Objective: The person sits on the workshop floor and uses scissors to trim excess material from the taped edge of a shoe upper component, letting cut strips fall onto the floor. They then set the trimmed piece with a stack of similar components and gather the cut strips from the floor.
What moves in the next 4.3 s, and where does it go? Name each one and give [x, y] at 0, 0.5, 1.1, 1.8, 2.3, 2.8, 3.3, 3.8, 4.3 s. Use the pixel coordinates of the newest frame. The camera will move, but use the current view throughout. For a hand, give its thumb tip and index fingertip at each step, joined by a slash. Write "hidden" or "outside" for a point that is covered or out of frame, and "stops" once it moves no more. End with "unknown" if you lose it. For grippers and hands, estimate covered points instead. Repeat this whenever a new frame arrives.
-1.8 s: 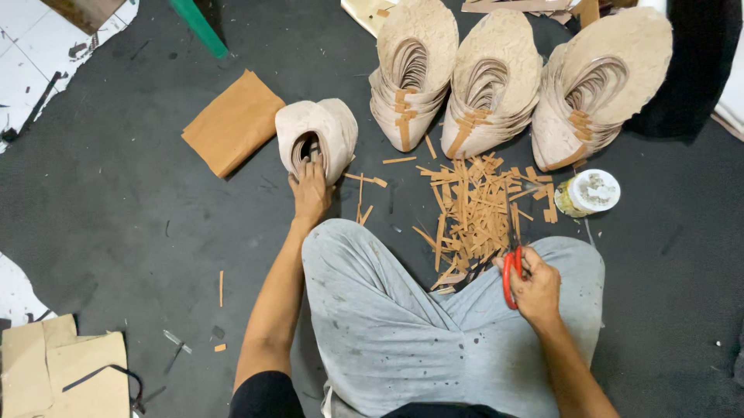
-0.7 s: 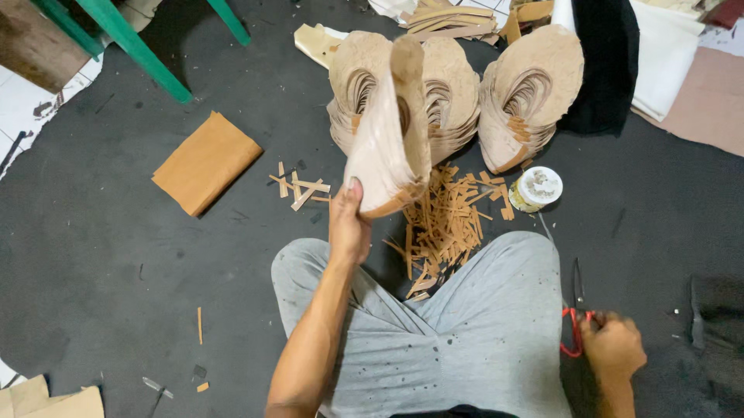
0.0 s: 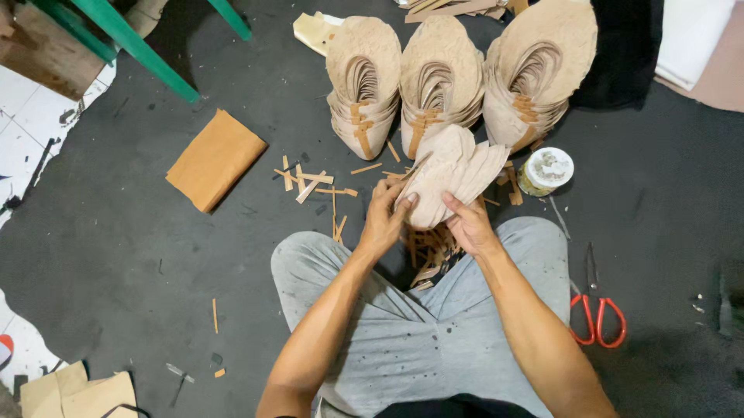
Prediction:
small stack of beige shoe uppers: [451, 176] [447, 178] [447, 176] [440, 191] [443, 188] [443, 192] stops
left hand: [414, 199]/[412, 182] [412, 203]/[403, 186] [408, 202]/[393, 195] [420, 225]/[400, 199] [422, 221]/[410, 203] [415, 216]/[407, 204] [423, 218]/[413, 207] [421, 220]/[411, 207] [413, 215]/[407, 209]
right hand: [448, 196]/[442, 174] [445, 192]/[437, 179] [453, 191]/[432, 185] [454, 192]/[433, 188] [464, 193]/[441, 180] [463, 191]/[452, 176] [471, 191]/[445, 181] stops

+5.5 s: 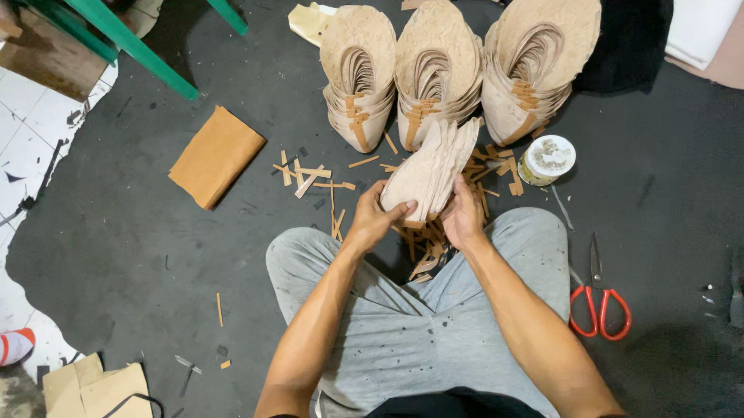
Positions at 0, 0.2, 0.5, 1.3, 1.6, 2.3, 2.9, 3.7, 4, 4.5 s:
small stack of beige shoe uppers: [430, 173] [430, 172] [430, 172] [434, 175] [425, 170] [260, 71] [305, 52] [399, 114] [349, 57] [271, 90]
left hand: [413, 206]/[403, 189] [413, 204]/[402, 189] [414, 205]/[403, 189] [411, 197]/[411, 183] [396, 188]/[399, 179] [247, 94]/[259, 75] [257, 80]/[278, 74] [336, 95]/[355, 98] [295, 81]/[320, 77] [269, 120]/[278, 101]
right hand: [461, 174]/[441, 160] [466, 176]/[442, 163] [451, 180]/[438, 172] [441, 187]/[433, 174] [457, 179]/[441, 168] [417, 172]/[415, 165] [402, 171]/[397, 170] [433, 153]/[435, 142] [405, 184]/[407, 174] [394, 180]/[392, 177]

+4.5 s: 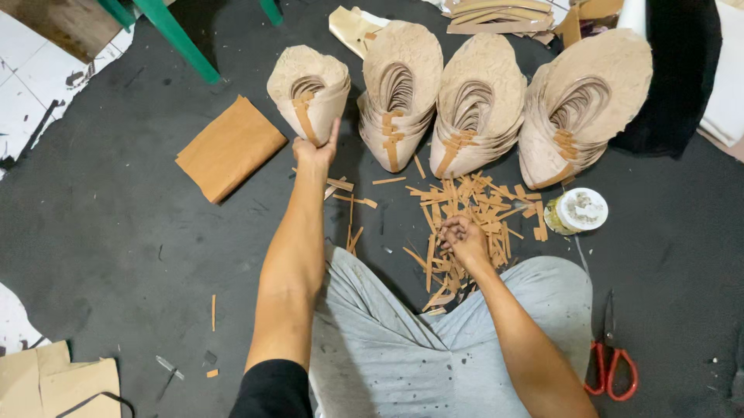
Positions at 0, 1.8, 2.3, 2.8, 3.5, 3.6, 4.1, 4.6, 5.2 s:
small stack of beige shoe uppers: [308, 93] [326, 127] [326, 127] [326, 127] [321, 112] [316, 108] [290, 110] [297, 124] [297, 124]
right hand: [440, 223]/[437, 219] [441, 225]/[438, 220] [443, 228]/[441, 223] [442, 228]/[441, 224] [441, 224]/[437, 220] [440, 223]/[438, 220] [439, 218]/[438, 217] [449, 216]/[445, 216] [492, 209]/[468, 225]

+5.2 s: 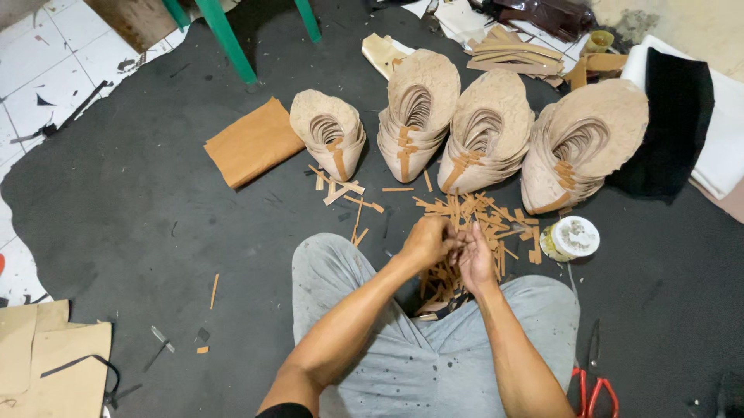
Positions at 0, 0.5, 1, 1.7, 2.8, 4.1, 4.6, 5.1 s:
small stack of beige shoe uppers: [328, 132] [331, 121] [405, 115] [399, 194] [398, 195] [386, 196] [408, 197] [422, 198]
left hand: [455, 240]/[449, 233] [351, 170]/[341, 135] [420, 141]/[412, 121] [414, 185]/[452, 170] [395, 178]/[449, 179] [393, 173]/[435, 165] [415, 186]/[440, 178] [411, 183]/[442, 177]
right hand: [479, 223]/[458, 235] [444, 229]/[439, 237] [473, 223]/[468, 224] [431, 232]/[471, 199] [444, 237]/[467, 222] [535, 219]/[550, 210] [469, 229]/[487, 207] [497, 225]/[512, 203]

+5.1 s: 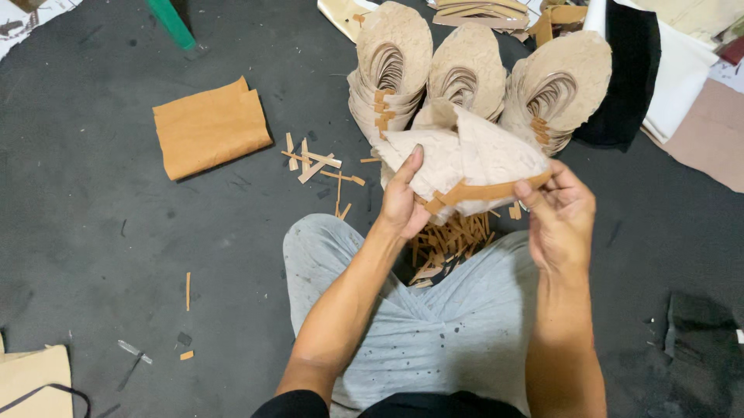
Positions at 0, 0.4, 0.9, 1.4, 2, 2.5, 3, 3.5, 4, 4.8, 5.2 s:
small stack of beige shoe uppers: [459, 165] [449, 166] [424, 164] [424, 166] [446, 166] [583, 139] [444, 168] [493, 167] [437, 173] [533, 160] [463, 164]
left hand: [416, 150]/[445, 141] [406, 147]/[432, 137] [396, 142]/[419, 131] [401, 144]/[426, 124] [419, 158]/[449, 147] [397, 141]/[438, 131] [400, 152]/[440, 145] [393, 145]/[434, 141] [402, 156]/[435, 148] [421, 158]/[430, 151] [435, 165]/[453, 161]
right hand: [517, 186]/[530, 163] [577, 188]/[595, 162] [584, 182]/[612, 159] [570, 178]/[610, 141] [482, 190]/[492, 170] [583, 168]/[611, 158] [454, 207]/[476, 172] [506, 192]/[518, 163] [459, 215]/[477, 176] [523, 201]/[552, 174] [469, 209]/[500, 164]

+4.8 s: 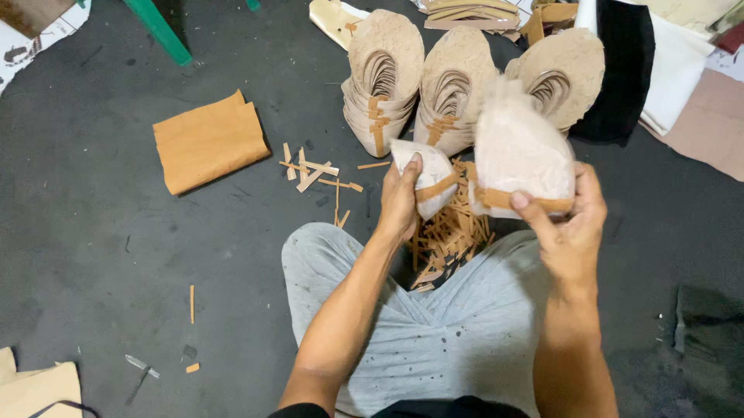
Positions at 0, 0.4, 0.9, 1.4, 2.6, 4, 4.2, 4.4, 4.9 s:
small stack of beige shoe uppers: [521, 157] [454, 164] [399, 128] [282, 36] [307, 100] [305, 134] stops
left hand: [414, 160]/[423, 152] [428, 166]/[447, 160] [432, 187]/[424, 161] [333, 95]/[332, 87] [325, 140]/[325, 127] [313, 218]/[302, 208] [315, 225]/[299, 210] [331, 247]/[311, 224] [431, 216]/[428, 209]
right hand: [512, 197]/[540, 169] [462, 208]/[491, 162] [472, 211]/[475, 191] [450, 208]/[445, 204] [443, 205]/[438, 201] [431, 214]/[426, 211] [428, 223]/[428, 217] [429, 225]/[428, 218] [449, 201]/[433, 210]

